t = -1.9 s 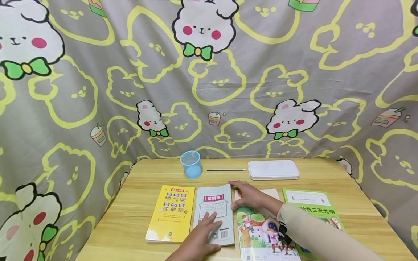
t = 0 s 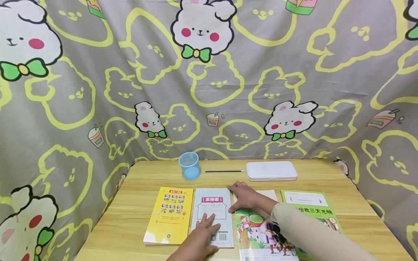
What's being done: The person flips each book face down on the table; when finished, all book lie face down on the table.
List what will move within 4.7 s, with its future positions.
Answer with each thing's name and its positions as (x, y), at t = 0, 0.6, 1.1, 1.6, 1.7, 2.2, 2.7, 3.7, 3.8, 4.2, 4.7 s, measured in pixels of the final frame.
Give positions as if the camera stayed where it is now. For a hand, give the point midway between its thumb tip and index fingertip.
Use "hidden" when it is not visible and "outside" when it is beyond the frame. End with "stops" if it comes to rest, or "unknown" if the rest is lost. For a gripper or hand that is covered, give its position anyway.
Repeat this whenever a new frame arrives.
right hand: (228, 201) (228, 199) (235, 199) (242, 199) (243, 199) (253, 199) (261, 198) (270, 197) stops

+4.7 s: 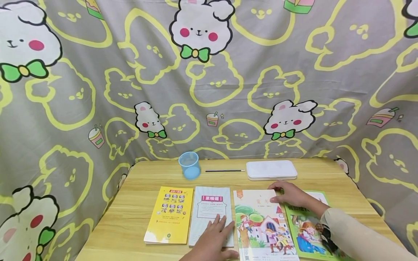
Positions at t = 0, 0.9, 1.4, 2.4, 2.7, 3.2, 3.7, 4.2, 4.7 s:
left hand: (239, 242) (247, 250) (248, 249) (246, 242) (246, 239) (247, 235) (245, 234) stops
right hand: (270, 197) (270, 197) (270, 197) (270, 196) (270, 196) (270, 196) (264, 195) (256, 195) (247, 190)

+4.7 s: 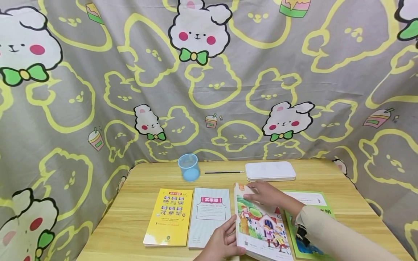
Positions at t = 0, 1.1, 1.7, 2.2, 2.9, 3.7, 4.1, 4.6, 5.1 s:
cream book with colorful house illustration: (261, 220) (254, 216) (246, 213) (241, 213) (240, 211) (249, 211) (251, 212) (253, 215) (257, 218)
left hand: (242, 234) (242, 227) (240, 222) (242, 221) (251, 222) (262, 222) (265, 226) (268, 239) (264, 250)
right hand: (246, 192) (235, 180) (234, 175) (236, 172) (242, 172) (252, 177) (256, 179) (259, 184) (265, 187)

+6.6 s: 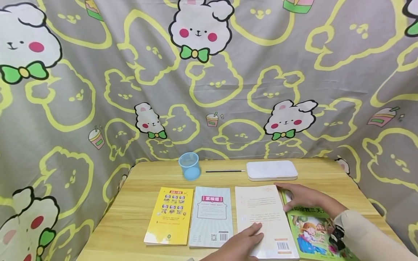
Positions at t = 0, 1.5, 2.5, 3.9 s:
right hand: (279, 197) (277, 201) (285, 199) (312, 198)

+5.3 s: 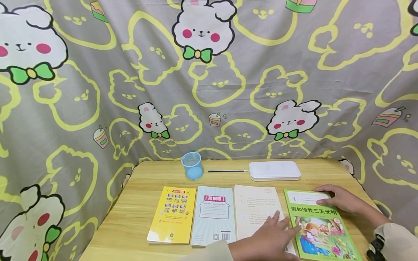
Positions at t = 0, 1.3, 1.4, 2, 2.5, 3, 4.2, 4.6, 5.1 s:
left hand: (305, 247) (314, 248) (313, 249) (314, 246) (315, 238) (311, 234) (316, 233) (316, 231) (316, 229)
right hand: (317, 198) (318, 199) (318, 198) (317, 198) (318, 198) (318, 198) (302, 192) (296, 187) (291, 183)

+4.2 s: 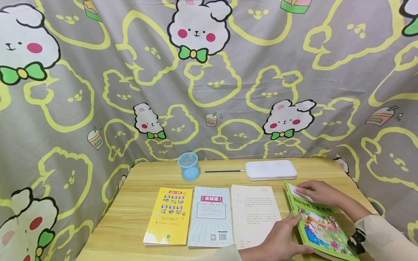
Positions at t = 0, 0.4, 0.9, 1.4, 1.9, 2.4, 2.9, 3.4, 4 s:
green illustrated book: (317, 219) (317, 218) (315, 216) (310, 215) (302, 212) (299, 211) stops
left hand: (312, 232) (312, 230) (312, 228) (313, 225) (313, 221) (314, 220) (315, 221) (318, 225) (314, 218)
right hand: (298, 191) (293, 186) (288, 182) (288, 177) (289, 172) (289, 171) (289, 170) (290, 171) (296, 172)

